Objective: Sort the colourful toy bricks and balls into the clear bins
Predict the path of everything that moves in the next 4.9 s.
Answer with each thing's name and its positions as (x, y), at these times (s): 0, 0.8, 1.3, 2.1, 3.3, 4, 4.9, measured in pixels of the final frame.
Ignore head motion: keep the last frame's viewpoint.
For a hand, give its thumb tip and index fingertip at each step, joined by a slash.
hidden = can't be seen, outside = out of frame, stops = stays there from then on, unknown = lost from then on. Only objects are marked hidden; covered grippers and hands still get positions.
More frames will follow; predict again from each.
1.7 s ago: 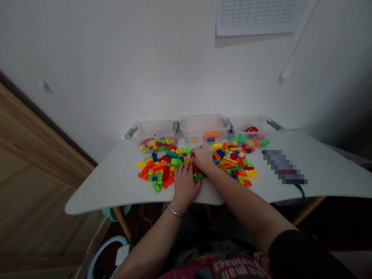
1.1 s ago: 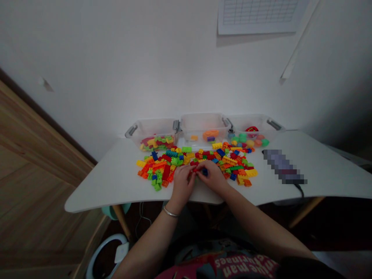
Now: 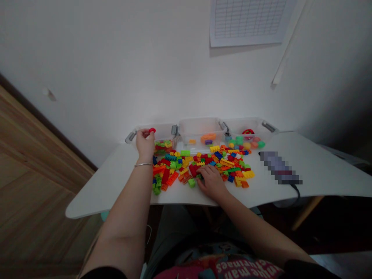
small green brick: (192, 182) (192, 182) hidden hidden (222, 125) (218, 128) hidden
left hand: (151, 132)/(148, 131) (155, 138)/(157, 135) (191, 174)/(188, 159) (194, 182)/(193, 168) (193, 183)/(194, 175) stops
right hand: (198, 178)/(196, 174) (197, 178)/(196, 174) (199, 178)/(196, 173) (199, 179)/(198, 175) (221, 128)/(223, 126) (217, 130)/(216, 126) (202, 176)/(198, 170)

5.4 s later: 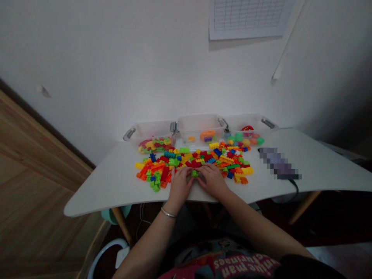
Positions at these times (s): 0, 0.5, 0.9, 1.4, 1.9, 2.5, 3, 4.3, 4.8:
lime green square brick: (195, 174) (198, 174) (205, 161) (216, 125) (205, 132) (191, 140) stops
right hand: (198, 178)/(194, 170) (202, 177)/(196, 172) (206, 165)/(206, 158) (214, 128)/(217, 125) unknown

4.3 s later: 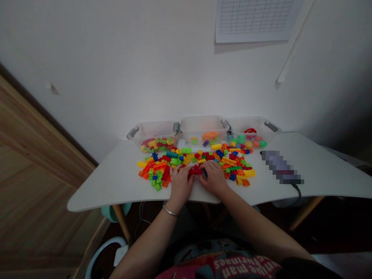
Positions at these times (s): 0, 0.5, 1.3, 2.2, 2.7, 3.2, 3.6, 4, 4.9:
long red brick: (196, 171) (196, 170) (214, 125) (205, 144) stops
long red brick: hidden hidden (197, 168) (197, 168) (197, 168) (199, 170) (195, 171) (199, 165) (214, 125)
right hand: (201, 174)/(199, 170) (201, 172)/(198, 168) (217, 127)/(219, 126) (211, 146)/(210, 143) (199, 173)/(196, 167) (200, 172)/(198, 169) (199, 174)/(196, 170) (202, 168)/(200, 164) (215, 127)/(216, 125)

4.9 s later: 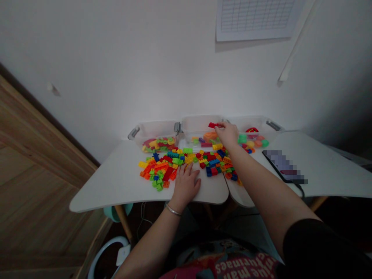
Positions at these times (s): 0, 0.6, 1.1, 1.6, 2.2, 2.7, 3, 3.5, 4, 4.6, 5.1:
long red brick: (215, 125) (203, 139) stops
long blue brick: (209, 172) (209, 172) (209, 172) (205, 173) (204, 174) (205, 169) (222, 133) (220, 126) (208, 143) stops
left hand: (198, 180)/(199, 172) (198, 179)/(198, 170) (198, 179)/(198, 169) (197, 179)/(198, 166) (199, 177)/(203, 169) (199, 177)/(199, 165) (195, 176)/(192, 163) (197, 177)/(196, 166) (195, 176)/(193, 165) (195, 176)/(195, 165) (176, 168)/(168, 161)
right hand: (216, 127)/(217, 125) (219, 137)/(218, 133) (208, 176)/(207, 168) (206, 177)/(203, 173) (209, 176)/(205, 173) (210, 171)/(207, 167) (223, 137)/(224, 134) (220, 127)/(222, 126) (221, 134)/(220, 129) (211, 173)/(208, 163) (210, 174)/(207, 164)

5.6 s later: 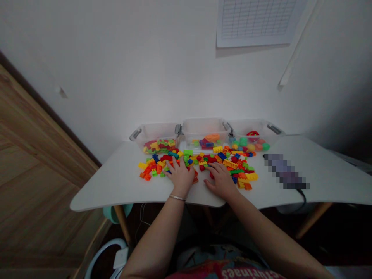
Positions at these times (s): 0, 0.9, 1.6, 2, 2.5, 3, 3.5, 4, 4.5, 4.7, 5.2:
long blue brick: hidden hidden (156, 158) (156, 158) (157, 158) (158, 159) (157, 158) (158, 158) (147, 138) (153, 130) (168, 134)
bunch of colourful bricks: (173, 169) (172, 166) (175, 168) (178, 169) (180, 166) stops
left hand: (190, 166)/(181, 157) (158, 159)/(151, 155) (171, 161)/(162, 156) (175, 157)/(164, 152) (158, 156)/(159, 154) (151, 160)/(152, 158) (153, 161)/(151, 160) (155, 161)/(154, 160) (148, 143)/(145, 140) (153, 135)/(150, 133) (158, 135)/(153, 131)
right hand: (206, 180)/(205, 167) (202, 189)/(200, 172) (202, 187)/(200, 173) stops

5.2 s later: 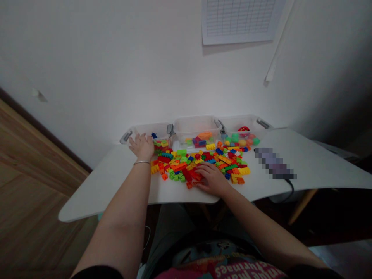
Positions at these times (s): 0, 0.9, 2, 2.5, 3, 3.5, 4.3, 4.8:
long orange brick: hidden hidden (200, 178) (202, 178) (215, 141) (212, 127) hidden hidden
left hand: (149, 137)/(144, 133) (194, 177)/(193, 165) stops
right hand: (196, 184)/(194, 172) (199, 180)/(197, 175) (200, 179)/(203, 173) (208, 180)/(206, 177) (215, 146)/(219, 145) (215, 127)/(215, 125) (206, 165)/(204, 160) (206, 173)/(205, 170)

